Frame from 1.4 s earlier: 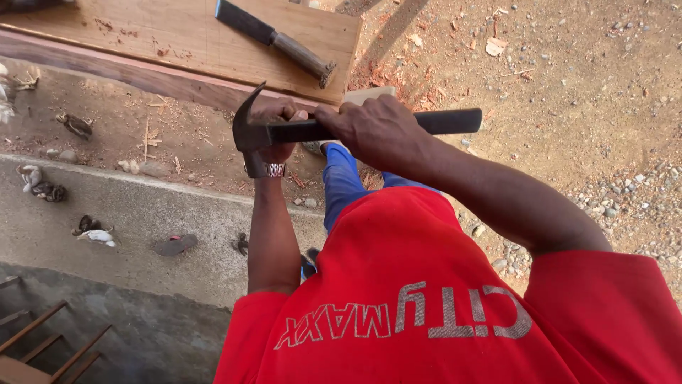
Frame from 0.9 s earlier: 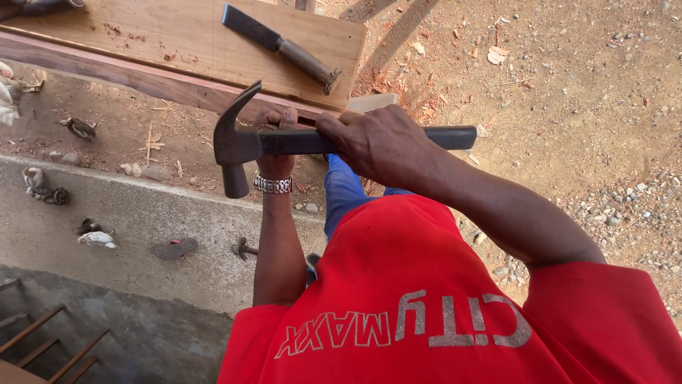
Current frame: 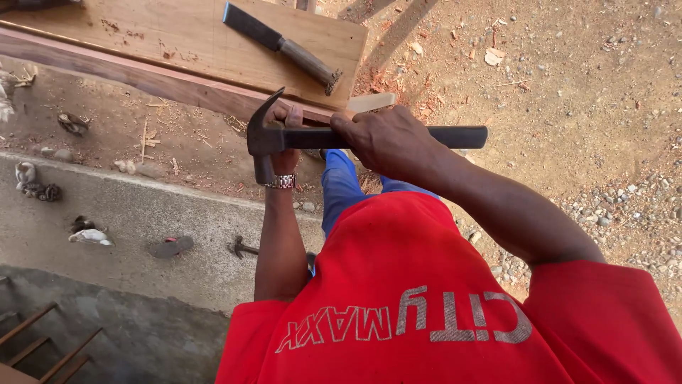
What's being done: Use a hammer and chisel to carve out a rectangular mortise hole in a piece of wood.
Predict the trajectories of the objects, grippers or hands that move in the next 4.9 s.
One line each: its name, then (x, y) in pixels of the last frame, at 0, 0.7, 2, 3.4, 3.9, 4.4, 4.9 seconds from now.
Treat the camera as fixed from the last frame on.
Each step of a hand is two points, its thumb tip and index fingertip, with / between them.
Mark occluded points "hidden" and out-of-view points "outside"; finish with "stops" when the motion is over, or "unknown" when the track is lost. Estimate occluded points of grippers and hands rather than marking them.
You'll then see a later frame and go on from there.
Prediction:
claw hammer with black handle: (343, 138) (333, 142) (328, 148) (341, 139) (340, 146) (334, 148) (353, 139)
narrow chisel with worn handle: hidden (262, 131) (263, 141) (276, 129) (272, 135) (269, 141) (238, 154)
left hand: (297, 110)/(289, 128) (284, 111)/(279, 129) (289, 111)/(279, 134) (293, 113)/(287, 133) (295, 117)/(289, 134) (293, 125)/(287, 122) (282, 144)/(267, 128)
right hand: (347, 139)/(346, 128) (343, 142)/(342, 125) (342, 147)/(338, 129) (352, 139)/(341, 119) (362, 144)/(343, 122) (345, 147)/(338, 128) (371, 147)/(373, 124)

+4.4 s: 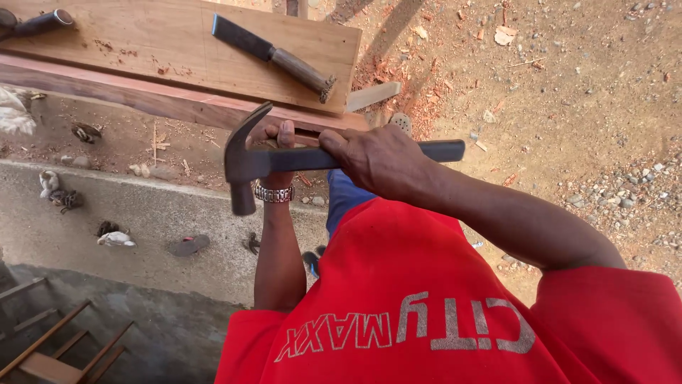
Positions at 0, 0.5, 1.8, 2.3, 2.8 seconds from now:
claw hammer with black handle: (323, 158) (341, 149) (338, 158) (336, 161) (341, 158)
narrow chisel with worn handle: (266, 146) (233, 163) (265, 159) (272, 154) (276, 151)
left hand: (289, 129)/(283, 125) (276, 151)/(260, 136) (287, 146)/(281, 159) (293, 136)/(287, 150) (300, 136)/(293, 151)
right hand: (334, 156)/(326, 138) (360, 157)/(361, 133) (346, 158)/(332, 143) (346, 163)/(341, 150) (350, 162)/(343, 146)

